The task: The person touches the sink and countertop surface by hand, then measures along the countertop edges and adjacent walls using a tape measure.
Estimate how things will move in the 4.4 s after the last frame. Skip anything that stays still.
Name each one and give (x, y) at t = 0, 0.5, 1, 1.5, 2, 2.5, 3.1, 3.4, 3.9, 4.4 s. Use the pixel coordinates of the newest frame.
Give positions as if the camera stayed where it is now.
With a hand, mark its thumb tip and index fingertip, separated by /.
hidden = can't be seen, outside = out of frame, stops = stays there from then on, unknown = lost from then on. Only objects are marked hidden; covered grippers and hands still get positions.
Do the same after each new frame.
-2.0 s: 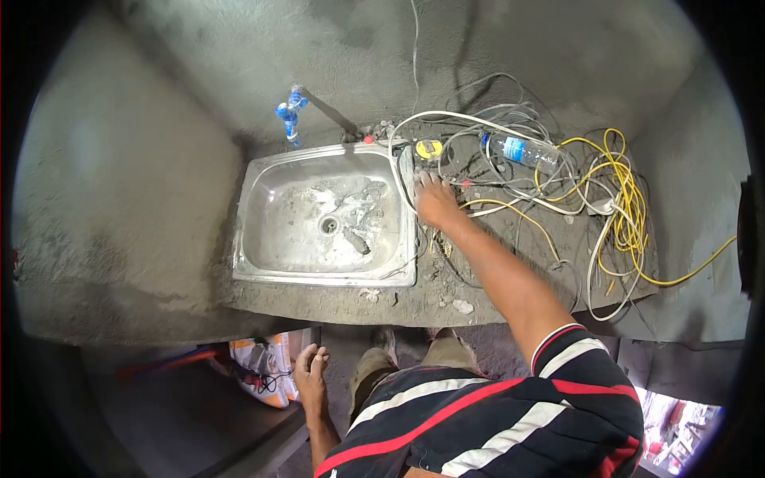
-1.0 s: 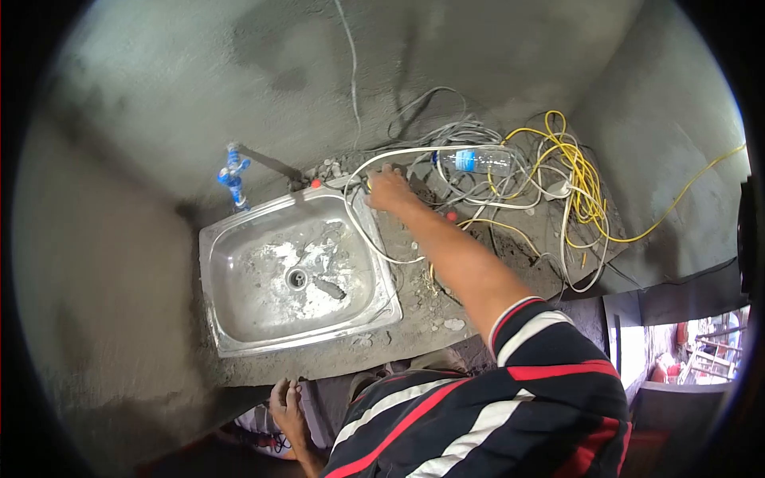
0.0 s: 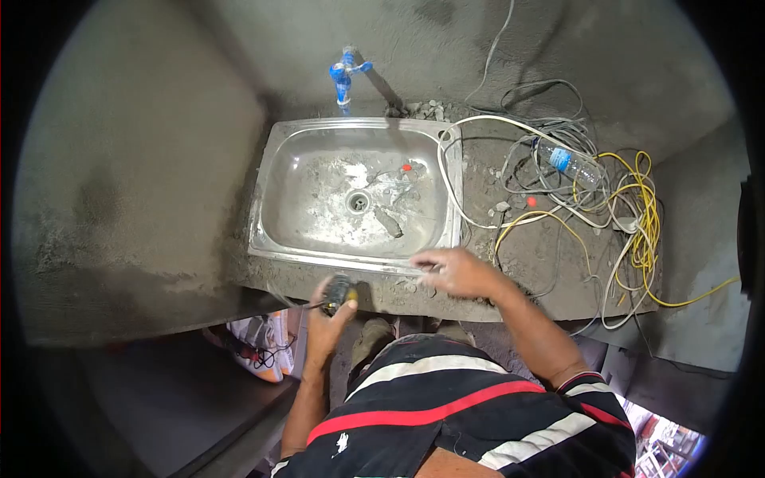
yellow and black tape measure: (338, 294) (306, 272) (308, 274) (309, 274) (309, 274) (315, 276) (310, 273) stops
left hand: (354, 303)/(340, 280) (322, 277)/(289, 258) (327, 276)/(292, 263) (327, 276)/(292, 261) (326, 276)/(292, 262) (330, 291)/(292, 259) (312, 286)/(291, 258) (321, 275)/(297, 255) stops
right hand: (419, 286)/(412, 260) (414, 214)/(412, 210) (394, 175)/(391, 172) (400, 206)/(399, 203) (408, 169)/(408, 167) (538, 229)/(522, 233) (542, 256)/(543, 246) stops

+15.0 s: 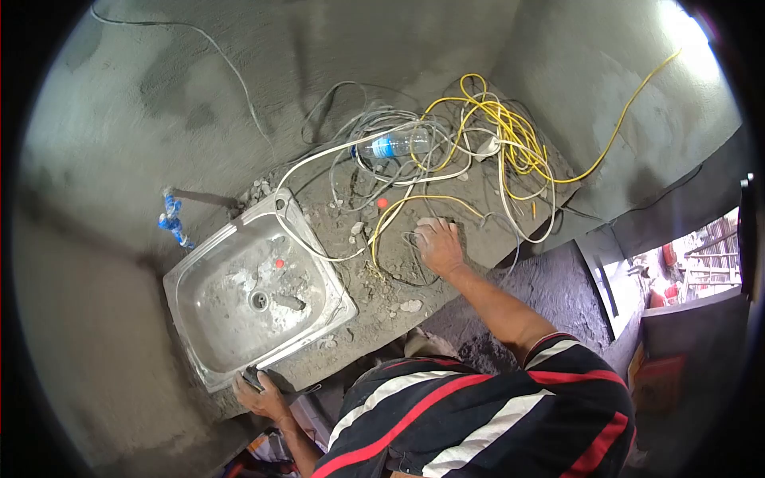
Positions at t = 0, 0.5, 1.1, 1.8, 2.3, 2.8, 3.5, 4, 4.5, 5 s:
yellow and black tape measure: (252, 379) (252, 379) (251, 379) (253, 378) (253, 378) (249, 398) outside outside outside outside
left hand: (257, 377)/(236, 374) (258, 376)/(237, 374) (259, 375)/(237, 373) (258, 376)/(236, 374) (259, 376)/(237, 373) (247, 393)/(241, 387) outside outside outside outside
right hand: (419, 240)/(418, 233) (419, 239)/(417, 231) (420, 240)/(418, 232) (417, 239)/(417, 233) (419, 242)/(417, 232) (418, 224)/(413, 214) outside outside outside outside

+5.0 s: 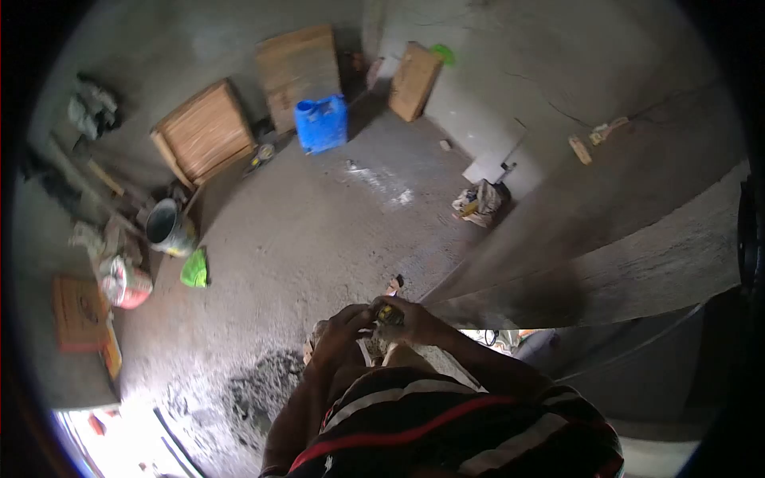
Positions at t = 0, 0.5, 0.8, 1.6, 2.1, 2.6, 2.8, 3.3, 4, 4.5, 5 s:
yellow and black tape measure: (387, 315) (417, 331) hidden hidden outside outside outside outside outside stops
left hand: (367, 313)/(373, 311) (315, 267)/(330, 264) (351, 249)/(350, 254) (476, 391)/(472, 387) (505, 452)/(502, 448) outside/(572, 474) outside outside stops
right hand: (379, 333)/(377, 303) (406, 323)/(414, 324) (396, 384)/(399, 394) (417, 458)/(405, 462) outside outside outside unknown

